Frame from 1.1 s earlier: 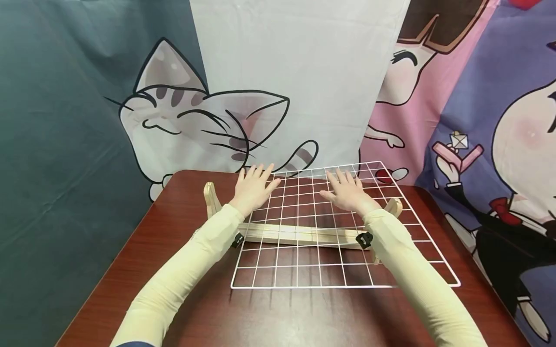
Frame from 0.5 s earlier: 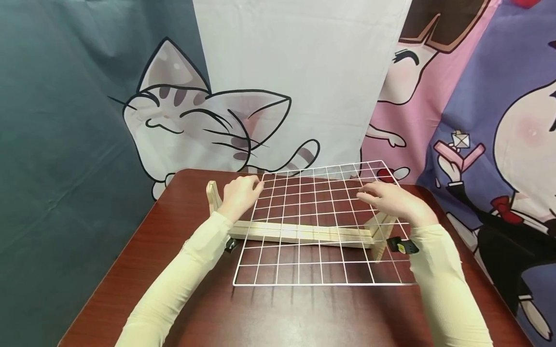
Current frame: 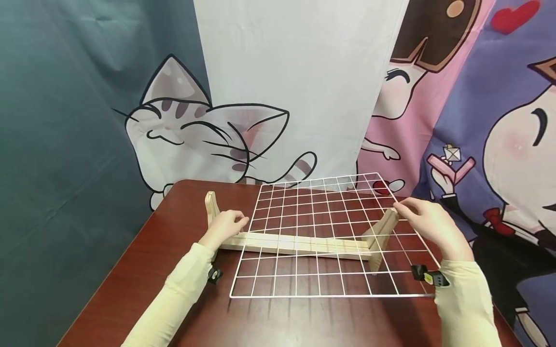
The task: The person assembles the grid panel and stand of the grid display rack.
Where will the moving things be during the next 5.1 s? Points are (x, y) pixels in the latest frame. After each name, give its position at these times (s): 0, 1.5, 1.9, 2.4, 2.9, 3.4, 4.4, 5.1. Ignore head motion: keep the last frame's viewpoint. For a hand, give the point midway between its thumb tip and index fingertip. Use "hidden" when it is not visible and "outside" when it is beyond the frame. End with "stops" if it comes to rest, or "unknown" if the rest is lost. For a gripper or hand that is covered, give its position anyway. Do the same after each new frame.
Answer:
white wire grid panel: (324, 222) (324, 222) (322, 222) (322, 221) (323, 219) (323, 217) (323, 210) (327, 202)
left hand: (245, 222) (243, 256) (245, 256) (247, 256) (248, 257) (248, 258) (249, 246) (247, 238)
right hand: (396, 206) (435, 236) (423, 250) (417, 255) (413, 258) (415, 257) (419, 251) (425, 251)

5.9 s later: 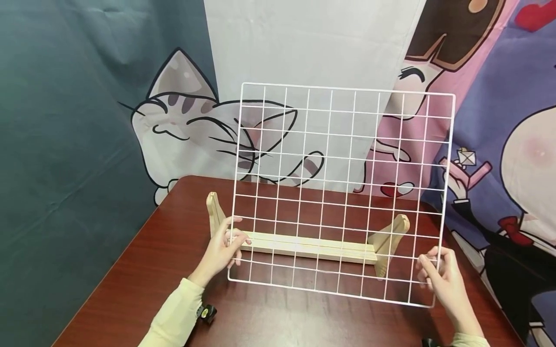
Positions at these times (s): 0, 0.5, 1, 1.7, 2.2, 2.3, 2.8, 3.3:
white wire grid panel: (335, 194) (334, 187) (330, 170) (326, 146) (322, 140) (320, 137) (319, 116) (318, 103)
left hand: (243, 229) (240, 225) (235, 208) (225, 195) (221, 190) (221, 187) (214, 172) (207, 158)
right hand: (427, 258) (432, 248) (434, 242) (430, 235) (422, 230) (423, 228) (423, 208) (420, 188)

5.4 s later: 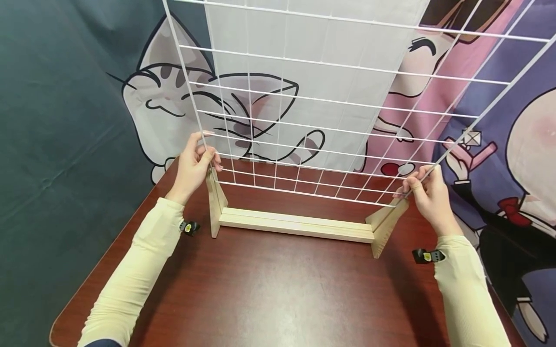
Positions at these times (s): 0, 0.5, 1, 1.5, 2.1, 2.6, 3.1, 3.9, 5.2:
white wire grid panel: (322, 93) (326, 105) (322, 116) (318, 123) (314, 129) (314, 133) (312, 136) (316, 142) (315, 150)
left hand: (212, 140) (212, 144) (212, 153) (212, 160) (212, 163) (214, 165) (213, 162) (211, 165) (212, 169)
right hand: (415, 178) (410, 181) (407, 180) (404, 181) (402, 186) (400, 186) (399, 188) (401, 189) (405, 190)

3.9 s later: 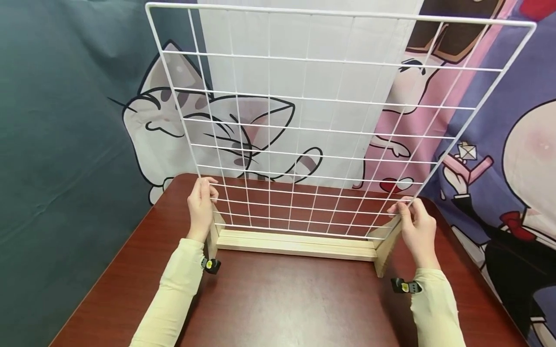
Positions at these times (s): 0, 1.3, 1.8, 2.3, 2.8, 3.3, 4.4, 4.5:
white wire grid panel: (313, 157) (312, 165) (312, 168) (310, 172) (309, 175) (309, 179) (309, 183) (309, 184)

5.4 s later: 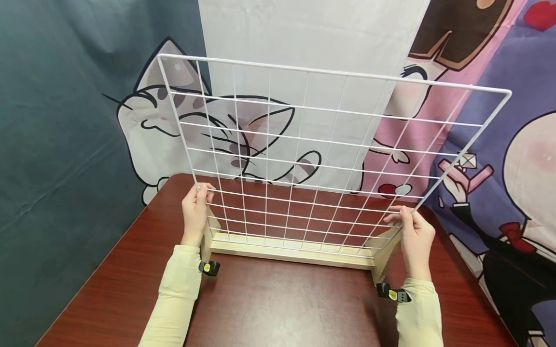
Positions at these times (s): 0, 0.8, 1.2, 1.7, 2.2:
white wire grid panel: (307, 188) (307, 189) (308, 189) (310, 177) (309, 169)
wooden rack stand: (293, 251) (293, 251) (293, 249) (294, 237) (296, 229)
left hand: (206, 187) (203, 185) (201, 186) (209, 176) (214, 168)
right hand: (398, 207) (401, 209) (402, 212) (398, 199) (394, 190)

